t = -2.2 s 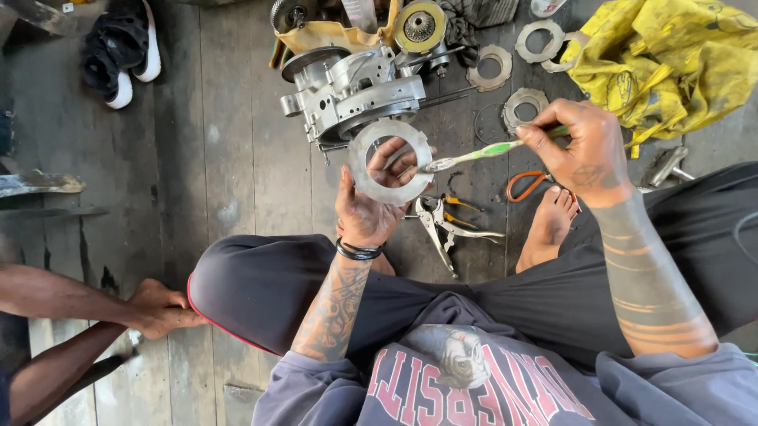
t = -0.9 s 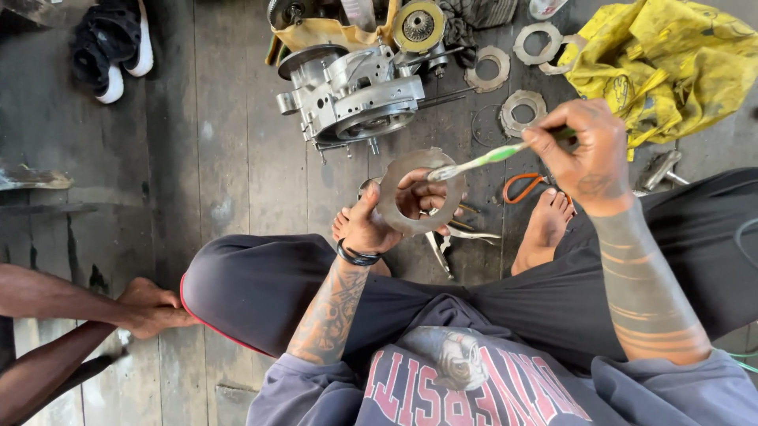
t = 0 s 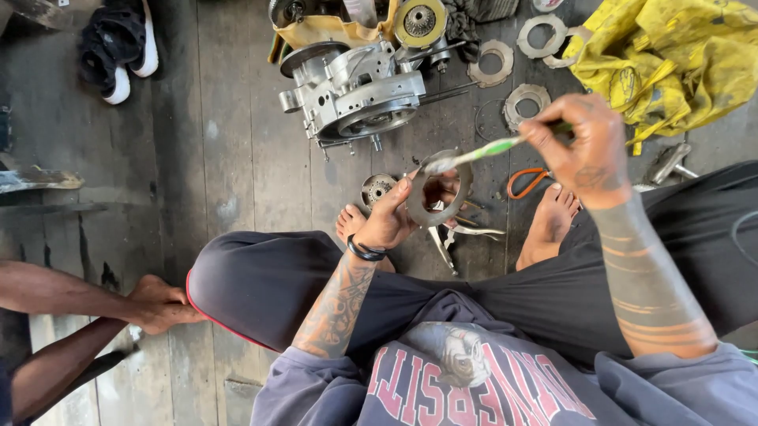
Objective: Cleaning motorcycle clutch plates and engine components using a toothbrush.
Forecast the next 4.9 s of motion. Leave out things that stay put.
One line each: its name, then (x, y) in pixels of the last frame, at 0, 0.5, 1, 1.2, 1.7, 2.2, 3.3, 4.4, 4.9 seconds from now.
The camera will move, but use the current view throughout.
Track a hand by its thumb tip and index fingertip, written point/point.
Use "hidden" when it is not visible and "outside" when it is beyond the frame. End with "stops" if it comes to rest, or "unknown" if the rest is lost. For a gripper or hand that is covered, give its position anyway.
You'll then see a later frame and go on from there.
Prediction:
steel clutch plate ring: (439, 188) (443, 185) (438, 181) (436, 176) (420, 161) (410, 158) (396, 153) (402, 162) (412, 169)
green and white toothbrush: (495, 148) (491, 153) (477, 168) (488, 151) (475, 176) (475, 163) (489, 154) (514, 133) (508, 137)
left hand: (409, 184)/(451, 171) (416, 177)/(452, 172) (407, 170)/(446, 163) (403, 166)/(445, 158) (379, 157)/(433, 147) (361, 154)/(421, 138) (346, 152)/(408, 133) (348, 155)/(412, 142) (363, 158)/(425, 150)
right hand: (522, 128)/(537, 128) (516, 128)/(531, 131) (494, 142)/(510, 148) (503, 134)/(520, 141) (493, 149)/(511, 151) (499, 141)/(518, 145) (512, 135)/(528, 137) (533, 118)/(553, 124) (531, 115)/(552, 123)

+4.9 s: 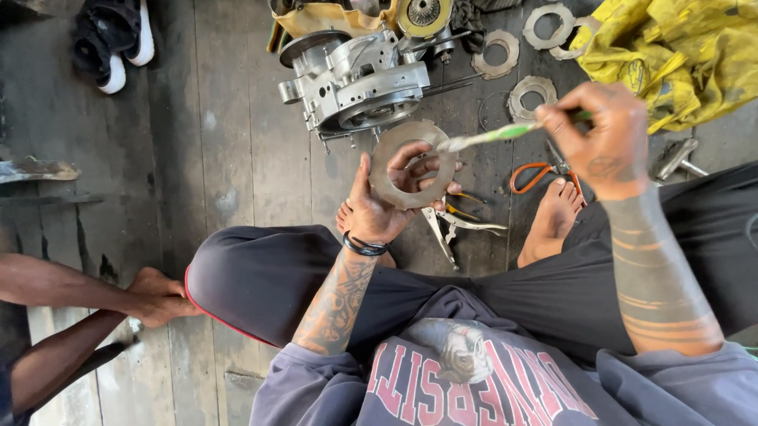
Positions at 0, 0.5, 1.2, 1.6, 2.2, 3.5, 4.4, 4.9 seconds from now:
steel clutch plate ring: (412, 164) (425, 174) (431, 179) (437, 181) (442, 182) (440, 175) (423, 160) (414, 156)
green and white toothbrush: (510, 131) (503, 137) (521, 126) (507, 138) (496, 142) (481, 158) (480, 172) (481, 170)
left hand: (362, 154)/(426, 146) (380, 161)/(440, 156) (387, 164)/(447, 161) (393, 167)/(453, 162) (404, 167)/(457, 162) (396, 167)/(448, 156) (381, 153)/(432, 141) (370, 152)/(426, 138)
right hand: (535, 109)/(556, 117) (532, 111)/(551, 116) (545, 105)/(565, 112) (538, 113)/(556, 117) (525, 118)/(545, 122) (502, 133)/(523, 141) (504, 147)/(518, 148) (504, 143)/(520, 143)

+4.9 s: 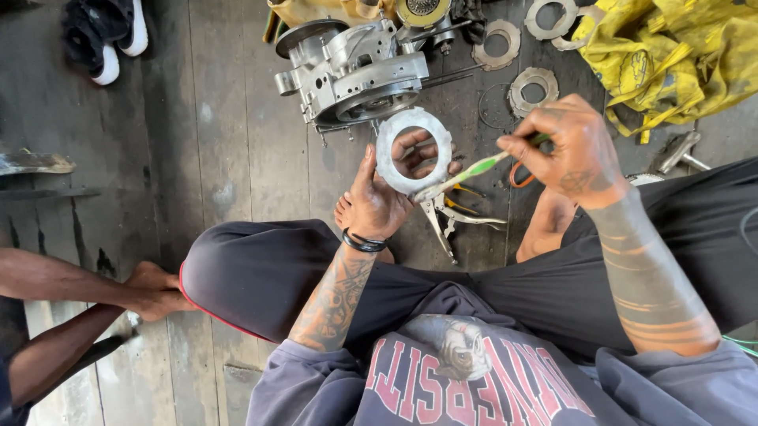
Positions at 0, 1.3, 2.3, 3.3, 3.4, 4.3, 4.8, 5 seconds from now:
steel clutch plate ring: (413, 151) (397, 150) (422, 170) (439, 176) (439, 175) (410, 155) (391, 148) (393, 149)
green and white toothbrush: (482, 166) (501, 134) (510, 121) (475, 159) (477, 155) (484, 153) (497, 142) (482, 157)
left hand: (368, 147)/(425, 133) (351, 145)/(407, 129) (376, 154)/(435, 154) (398, 161)/(447, 158) (399, 163)/(448, 157) (363, 145)/(420, 138) (342, 144)/(401, 131) (346, 145)/(404, 133)
right hand: (506, 138)/(522, 138) (525, 110)/(546, 116) (539, 98)/(561, 105) (497, 127)/(518, 134) (501, 123)/(521, 130) (503, 129)/(525, 133) (519, 119)/(541, 121) (511, 126)/(531, 128)

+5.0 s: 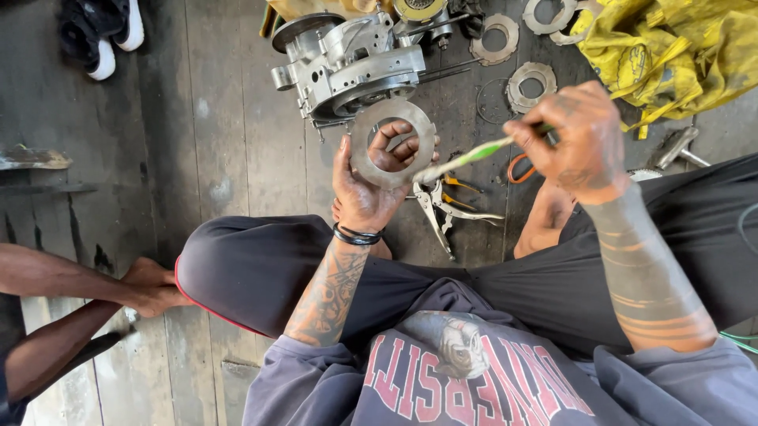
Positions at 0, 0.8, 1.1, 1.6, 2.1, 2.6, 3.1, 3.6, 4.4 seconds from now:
steel clutch plate ring: (392, 143) (403, 156) (418, 169) (426, 175) (432, 178) (438, 177) (438, 176) (440, 176) (425, 162)
green and white toothbrush: (482, 151) (501, 132) (501, 130) (501, 129) (502, 122) (490, 129) (482, 139) (474, 159) (482, 154)
left hand: (344, 139)/(403, 126) (356, 144)/(419, 138) (371, 151)/(430, 148) (380, 157)/(442, 151) (388, 159)/(448, 159) (392, 163)/(449, 159) (393, 162)/(450, 158) (401, 161)/(447, 154) (382, 155)/(431, 142)
right hand: (511, 120)/(532, 123) (531, 103)/(554, 111) (532, 100)/(553, 107) (529, 104)/(549, 109) (526, 102)/(543, 109) (515, 107)/(534, 116) (508, 109)/(526, 121) (492, 132)/(513, 139) (498, 131)/(519, 139)

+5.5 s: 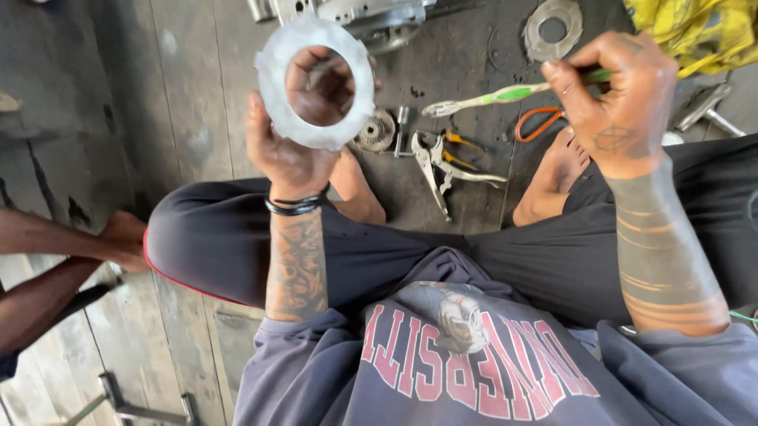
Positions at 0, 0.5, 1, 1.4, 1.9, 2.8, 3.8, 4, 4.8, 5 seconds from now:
steel clutch plate ring: (316, 84) (378, 121) (377, 126) (449, 115) (455, 113) (459, 146) (436, 101) stops
green and white toothbrush: (512, 93) (508, 90) (497, 81) (488, 56) (504, 46) (523, 60) (485, 86) (475, 105) (480, 85) (479, 89)
left hand: (259, 98)/(328, 47) (390, 144)/(374, 99) (398, 157)/(380, 112) (453, 155)/(446, 87) (446, 149)/(409, 74) (396, 143)/(479, 128) (397, 129)/(429, 55) (395, 127)/(425, 67) (391, 125)/(439, 74) (389, 120)/(440, 70)
right hand: (549, 66)/(573, 73) (545, 54)/(569, 68) (532, 53)/(549, 57) (484, 93)/(496, 91) (496, 99)/(495, 101) (500, 115)/(504, 123) (510, 98)/(505, 105) (506, 107)/(503, 115) (506, 100)/(505, 110) (507, 98)/(506, 109)

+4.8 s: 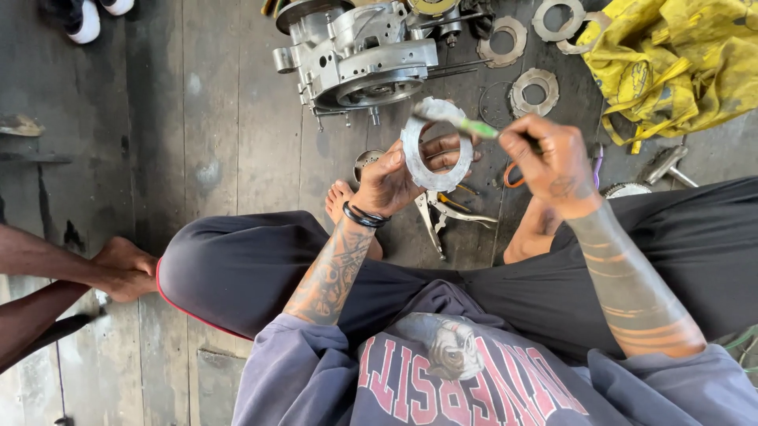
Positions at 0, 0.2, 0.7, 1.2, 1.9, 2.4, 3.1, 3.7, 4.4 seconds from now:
steel clutch plate ring: (437, 144) (440, 143) (436, 143) (438, 141) (428, 129) (426, 131) (422, 128) (431, 135) (435, 136)
green and white toothbrush: (477, 128) (476, 131) (469, 149) (481, 128) (472, 143) (472, 147) (472, 140) (478, 122) (480, 124)
left hand: (397, 158)/(442, 117) (396, 153)/(442, 113) (396, 153)/(438, 113) (394, 143)/(443, 112) (383, 130)/(435, 99) (380, 132)/(435, 103) (376, 130)/(432, 103) (387, 136)/(440, 110) (395, 139)/(439, 113)

